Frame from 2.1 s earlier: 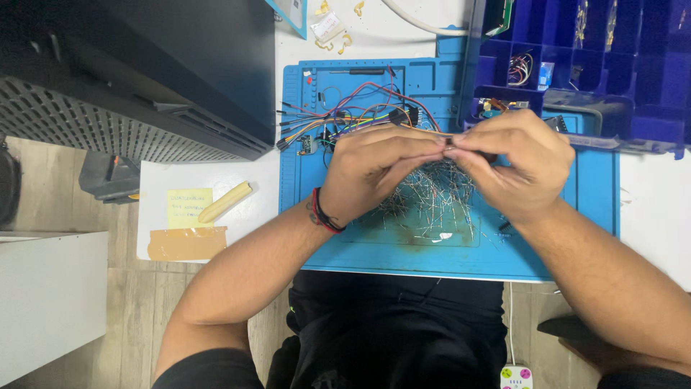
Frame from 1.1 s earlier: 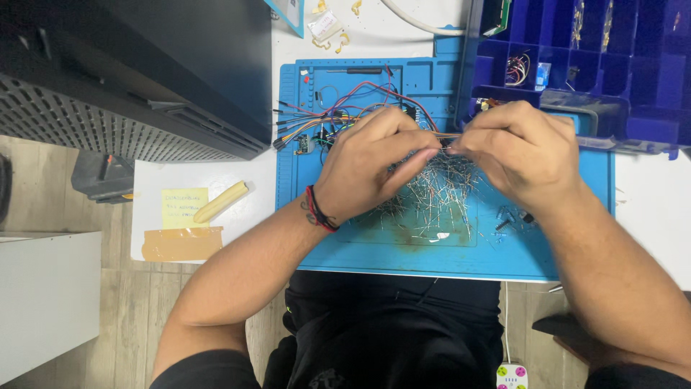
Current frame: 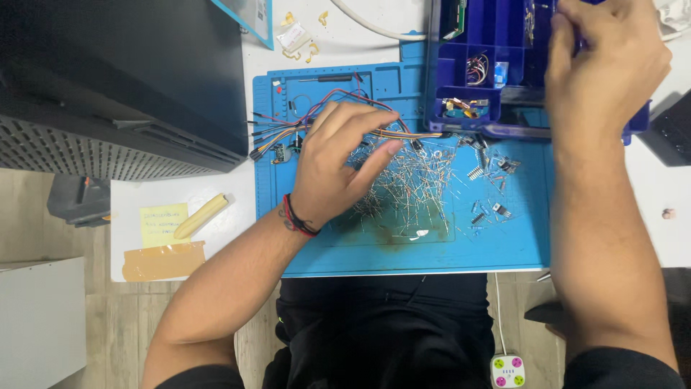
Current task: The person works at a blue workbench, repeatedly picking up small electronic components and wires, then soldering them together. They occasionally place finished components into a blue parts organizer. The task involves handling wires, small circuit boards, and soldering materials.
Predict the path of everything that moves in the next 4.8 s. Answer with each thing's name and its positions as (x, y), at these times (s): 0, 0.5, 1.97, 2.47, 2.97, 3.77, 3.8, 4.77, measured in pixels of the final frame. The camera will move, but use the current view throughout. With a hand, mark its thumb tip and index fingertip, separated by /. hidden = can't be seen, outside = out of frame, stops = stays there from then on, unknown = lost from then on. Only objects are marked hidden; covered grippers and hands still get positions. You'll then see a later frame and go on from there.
left hand: (397, 144)/(393, 118) (384, 132)/(386, 114) (385, 133)/(389, 121) (384, 130)/(386, 117) (376, 134)/(375, 105) (252, 284)/(216, 264) (252, 293)/(213, 268) (244, 284)/(216, 266)
right hand: (562, 21)/(556, 9) (589, 20)/(601, 31) (537, 25)/(533, 12) unknown

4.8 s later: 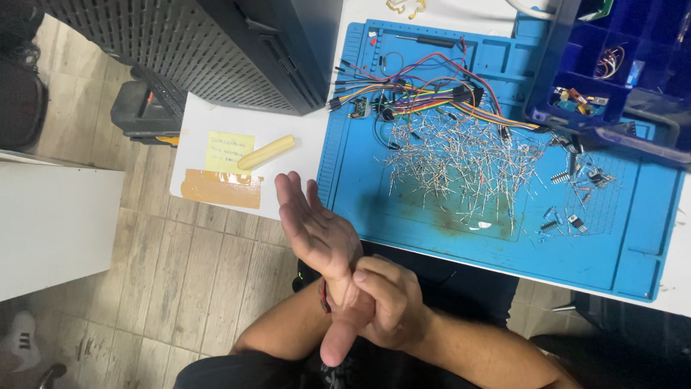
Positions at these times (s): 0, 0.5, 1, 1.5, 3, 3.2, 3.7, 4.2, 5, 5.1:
left hand: (302, 226)/(280, 201) (335, 298)/(304, 199) (369, 183)/(369, 165) (380, 154)/(375, 173) (450, 158)/(451, 159) (450, 159)/(449, 162) (450, 164)/(449, 162) (455, 172)/(456, 154) (450, 168)/(458, 161) (448, 166)/(459, 161)
right hand: (329, 291)/(365, 280) (444, 272)/(444, 261) (468, 263)/(482, 248) (459, 282)/(463, 271) (459, 155)/(459, 154) (460, 155)/(461, 154) (464, 158)/(467, 157) (464, 160)/(470, 162) (459, 166)/(462, 161) (463, 164)/(461, 162)

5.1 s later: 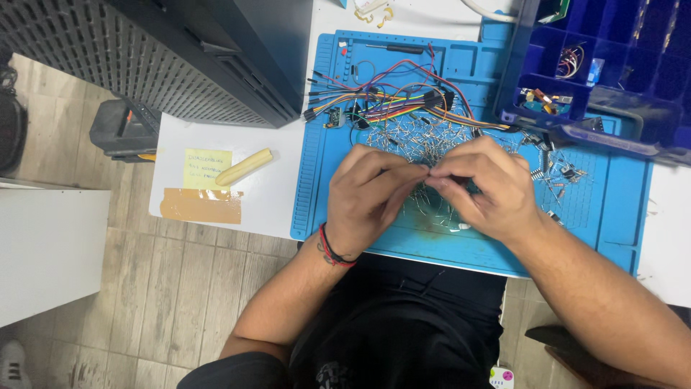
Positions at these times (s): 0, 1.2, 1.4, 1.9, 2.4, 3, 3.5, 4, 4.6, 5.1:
small wire-leaded resistor: hidden hidden hidden hidden hidden hidden (425, 154) (450, 137) hidden hidden
left hand: (418, 174)/(427, 170) (334, 179)/(322, 108) (159, 215)/(209, 99) (155, 264)/(180, 168) (174, 281)/(200, 177) (418, 189)/(405, 163) (418, 154)/(408, 158) (446, 136)/(434, 134) (457, 136)/(451, 113) (421, 163)/(412, 162)
right hand: (432, 172)/(431, 170) (681, 8)/outside outside outside outside (436, 198)/(428, 168) (429, 154)/(428, 150) (456, 136)/(457, 130) (640, 47)/(655, 37) (512, 134)/(521, 118)

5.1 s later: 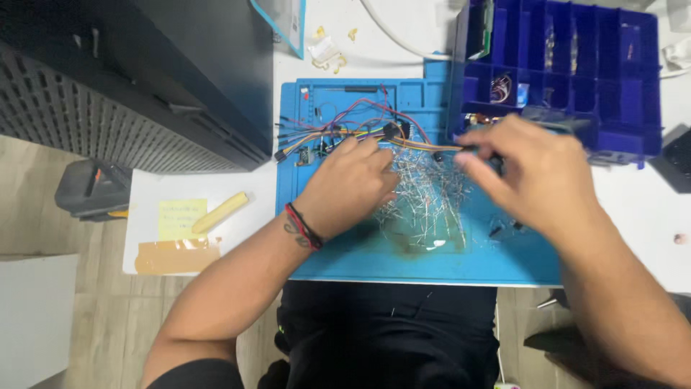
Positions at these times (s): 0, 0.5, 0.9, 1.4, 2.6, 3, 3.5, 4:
left hand: (390, 180)/(382, 180) (392, 180)/(395, 162) (407, 168)/(400, 161) (424, 159)/(428, 154) (420, 156)/(425, 150) stops
right hand: (467, 144)/(472, 130) (414, 184)/(418, 178) (411, 183)/(414, 169) (426, 146)/(427, 142) (427, 148)/(433, 145) (422, 151)/(431, 149) (423, 157)/(431, 153) (425, 155)/(436, 149)

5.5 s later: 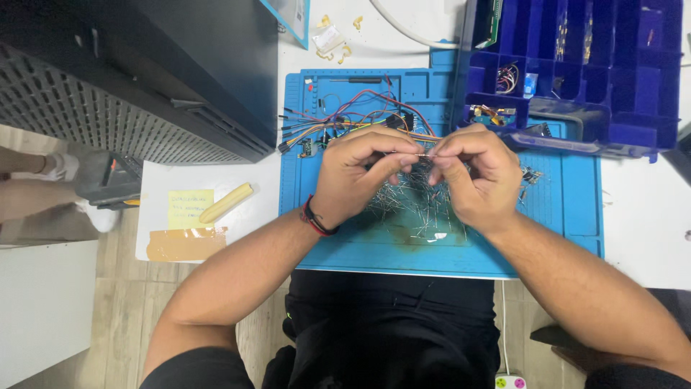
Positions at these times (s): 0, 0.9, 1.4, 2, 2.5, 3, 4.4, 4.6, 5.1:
small wire-leaded resistor: hidden hidden hidden (423, 158) (426, 162) (465, 142) (431, 159) (420, 159) (429, 159)
left hand: (412, 155)/(416, 148) (343, 109)/(348, 88) (354, 114)/(353, 88) (424, 165)/(425, 141) (419, 159)/(425, 154) (415, 155)/(416, 154) (417, 161)/(422, 152) (417, 160)/(417, 152) (419, 163)/(422, 154)
right hand: (442, 150)/(445, 152) (558, 50)/(569, 38) (410, 184)/(405, 162) (423, 154)/(426, 148) (433, 153)/(431, 153) (475, 136)/(475, 139) (436, 161)/(440, 151) (423, 159)/(423, 155) (435, 154)/(438, 154)

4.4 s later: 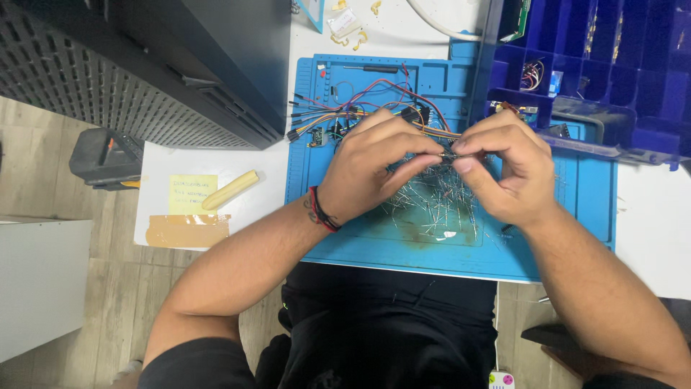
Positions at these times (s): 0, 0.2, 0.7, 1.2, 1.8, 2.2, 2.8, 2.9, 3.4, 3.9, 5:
left hand: (435, 157)/(441, 148) (434, 157)/(435, 148) (437, 159)/(442, 151) (436, 159)/(442, 157) (439, 162)/(447, 162) (433, 156)/(443, 155) (432, 145)/(432, 127) (432, 144)/(433, 127) (413, 133)/(433, 119) (391, 132)/(425, 115) (433, 155)/(437, 148)
right hand: (453, 158)/(458, 148) (440, 155)/(440, 151) (452, 151)/(456, 150) (450, 151)/(452, 151) (450, 155)/(450, 154) (452, 148)/(447, 145) (602, 34)/(615, 30) (604, 33)/(618, 28) (518, 106)/(520, 95) (411, 188)/(415, 176) (433, 165)/(446, 146)

